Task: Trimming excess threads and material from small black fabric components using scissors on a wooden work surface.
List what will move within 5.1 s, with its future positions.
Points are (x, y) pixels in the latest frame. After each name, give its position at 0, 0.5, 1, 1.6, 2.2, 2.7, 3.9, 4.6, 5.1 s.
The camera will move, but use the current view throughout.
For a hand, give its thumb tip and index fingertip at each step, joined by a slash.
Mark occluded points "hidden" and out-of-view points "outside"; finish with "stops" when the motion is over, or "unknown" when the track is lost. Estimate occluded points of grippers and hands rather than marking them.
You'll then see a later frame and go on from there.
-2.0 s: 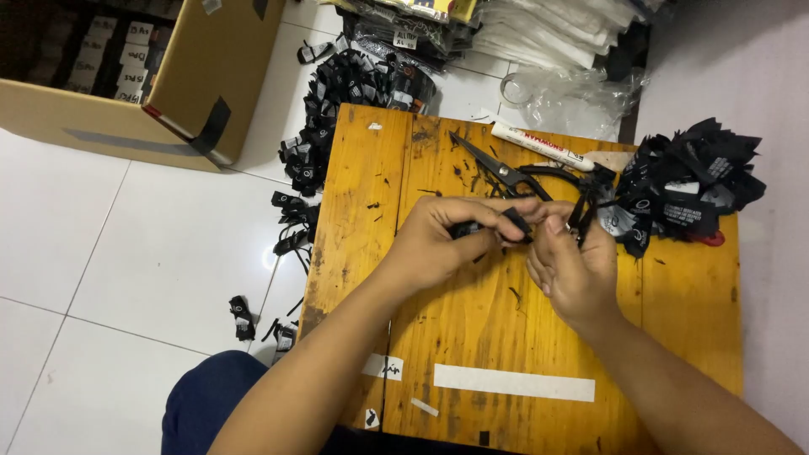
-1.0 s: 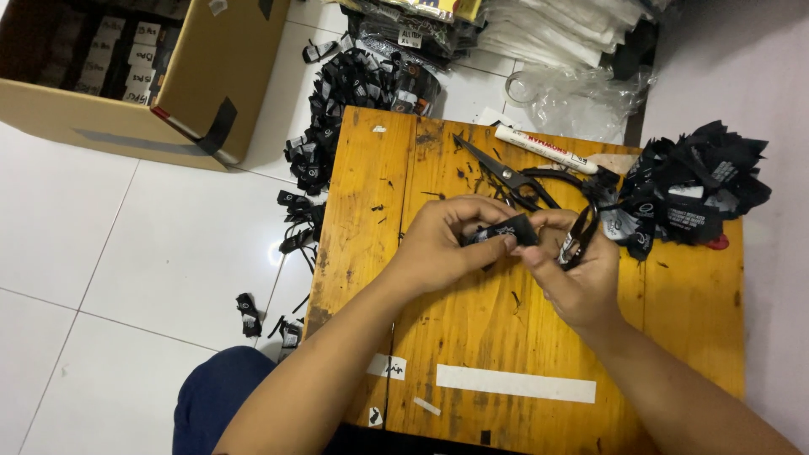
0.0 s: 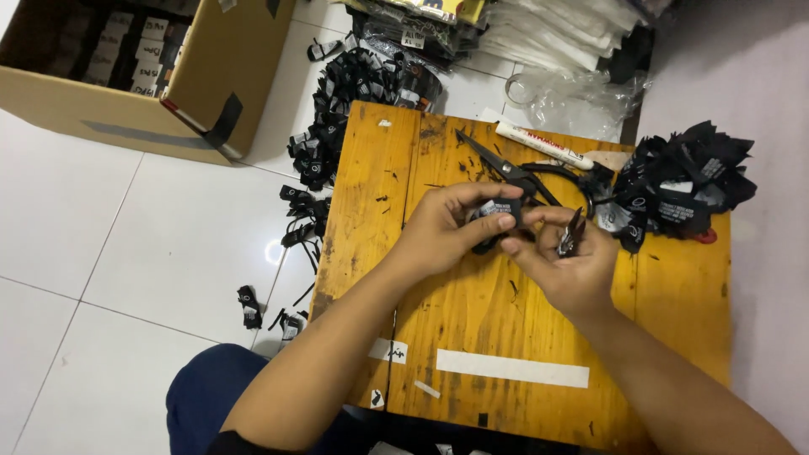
black fabric label with white print: (498, 215) (502, 212) (498, 227) (498, 230) (491, 224) (489, 215) (481, 203) stops
small black thread snips: (571, 234) (575, 227) (573, 227) (576, 221) (582, 208) (577, 214) (529, 233) stops
left hand: (512, 224)/(517, 188) (519, 227)/(510, 220) (518, 243)/(517, 236) (517, 244)/(517, 238) (511, 238)/(513, 231) (510, 230)/(513, 223) (504, 215)/(502, 207) (504, 225)/(504, 216) (504, 228)/(504, 219)
right hand: (503, 239)/(526, 216) (528, 227)/(523, 217) (524, 230)/(524, 213) (533, 224)/(527, 215) (547, 212)/(532, 209) (534, 220)/(527, 213) (540, 204)/(509, 249) (542, 207)/(518, 258) (540, 206)/(524, 258)

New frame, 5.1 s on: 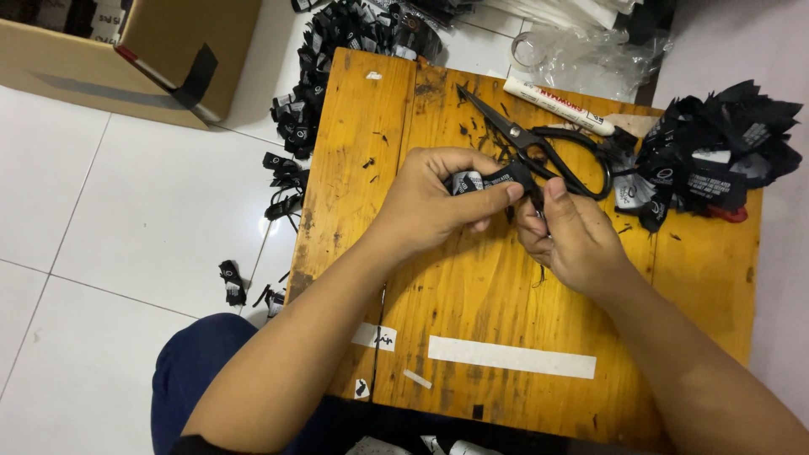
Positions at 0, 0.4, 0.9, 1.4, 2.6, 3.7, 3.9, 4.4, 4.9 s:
black fabric label with white print: (488, 179) (489, 181) (490, 182) (495, 177) (509, 204) (525, 199) (522, 201) (509, 185) (507, 181)
small black thread snips: (537, 205) (536, 202) (536, 202) (603, 192) (581, 237) (607, 170) (606, 170) (594, 186) (596, 184)
left hand: (514, 202)/(514, 191) (515, 200)/(516, 192) (515, 201)/(515, 190) (516, 191)/(518, 180) (516, 162)/(540, 168) (521, 211)/(534, 180) (516, 226)/(539, 193) (524, 201)/(529, 190) (518, 189)/(524, 175)
right hand: (557, 177)/(533, 237) (556, 180)/(536, 241) (555, 178)/(541, 241) (665, 194)/(565, 209) (504, 225)/(531, 200) (555, 187)/(553, 180) (555, 186)/(551, 182) (537, 199)/(539, 181) (541, 193)/(540, 183)

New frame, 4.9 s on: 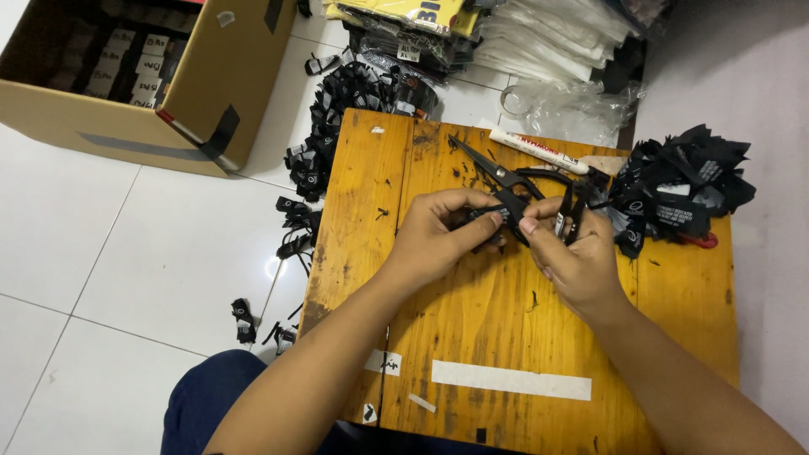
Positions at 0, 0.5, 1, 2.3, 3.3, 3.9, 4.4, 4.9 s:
black fabric label with white print: (493, 215) (482, 224) (476, 219) (484, 222) (476, 214) (482, 218) (483, 223) (476, 215)
small black thread snips: (569, 215) (569, 218) (579, 196) (575, 209) (522, 236) (561, 214) (559, 214) (519, 228)
left hand: (502, 221)/(506, 209) (509, 230)/(509, 217) (498, 219)/(499, 209) (510, 234)/(510, 219) (498, 213)/(503, 211) (501, 223)/(505, 226) (504, 222)/(508, 224) (499, 213)/(500, 210)
right hand: (524, 224)/(522, 216) (512, 228)/(519, 214) (548, 209)/(530, 207) (530, 217)/(522, 208) (536, 214)/(510, 259) (515, 224)/(511, 208) (518, 226)/(517, 218) (542, 213)/(510, 257)

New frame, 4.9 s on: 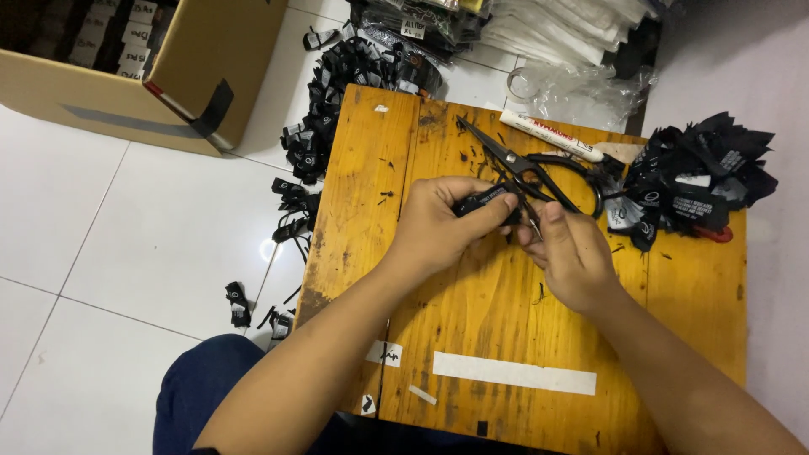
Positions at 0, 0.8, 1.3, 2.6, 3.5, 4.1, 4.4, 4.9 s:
black fabric label with white print: (487, 202) (487, 207) (487, 207) (497, 215) (499, 215) (498, 215) (497, 213) (494, 208)
left hand: (512, 201)/(512, 198) (517, 210)/(519, 208) (518, 209)/(518, 208) (521, 223)/(524, 218) (520, 224)/(523, 222) (519, 223)/(522, 221) (520, 212)/(524, 213) (516, 210)/(519, 207)
right hand: (557, 203)/(520, 248) (549, 198)/(529, 257) (547, 203)/(536, 261) (551, 203)/(538, 262) (551, 196)/(541, 257) (547, 202)/(536, 259) (560, 197)/(541, 252) (549, 198)/(537, 258)

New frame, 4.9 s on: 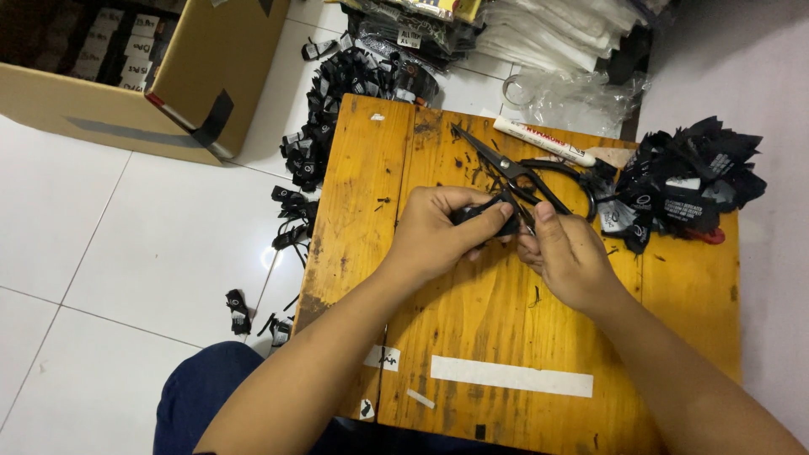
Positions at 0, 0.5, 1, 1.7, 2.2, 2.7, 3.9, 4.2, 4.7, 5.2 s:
black fabric label with white print: (487, 212) (487, 213) (487, 214) (487, 214) (488, 218) (491, 220) (495, 212) (495, 216) (503, 219) (502, 225)
small black thread snips: (525, 217) (522, 219) (522, 219) (522, 218) (523, 219) (525, 221) (553, 216) (571, 219) (585, 210) (566, 251)
left hand: (508, 214)/(511, 211) (508, 211)/(511, 209) (510, 212)/(511, 210) (509, 223)/(510, 217) (508, 230)/(509, 224) (511, 232)/(512, 226) (501, 215)/(513, 205) (503, 224)/(517, 210) (503, 220)/(530, 199) (506, 208)/(524, 189)
right hand: (540, 202)/(530, 261) (540, 206)/(537, 268) (538, 202)/(541, 272) (533, 207)/(541, 274) (538, 207)/(542, 274) (537, 208)/(537, 276) (581, 198)/(525, 229) (517, 219)/(527, 197) (531, 205)/(545, 196) (504, 234)/(520, 217)

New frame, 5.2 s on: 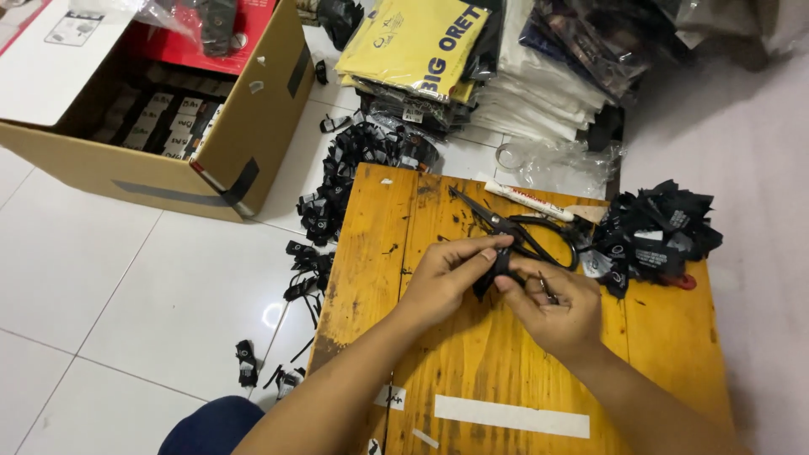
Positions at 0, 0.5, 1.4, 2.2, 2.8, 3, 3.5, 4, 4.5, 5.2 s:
small black thread snips: (547, 289) (554, 266) (558, 264) (558, 263) (557, 262) (556, 261) (560, 257) (555, 257) stops
left hand: (495, 254)/(510, 239) (488, 260)/(504, 231) (498, 259)/(501, 259) (494, 260)/(496, 270) (499, 263)/(501, 267) (501, 264)/(505, 274) (498, 257)/(501, 239) (484, 244)/(484, 242) (509, 280)/(500, 243) (503, 274)/(506, 276)
right hand: (495, 276)/(507, 261) (498, 267)/(510, 259) (514, 268)/(515, 255) (514, 257)/(517, 251) (518, 263)/(520, 255) (519, 264)/(518, 257) (520, 261)/(517, 254) (515, 258)/(515, 252) (517, 261)/(517, 253) (520, 263)/(515, 256)

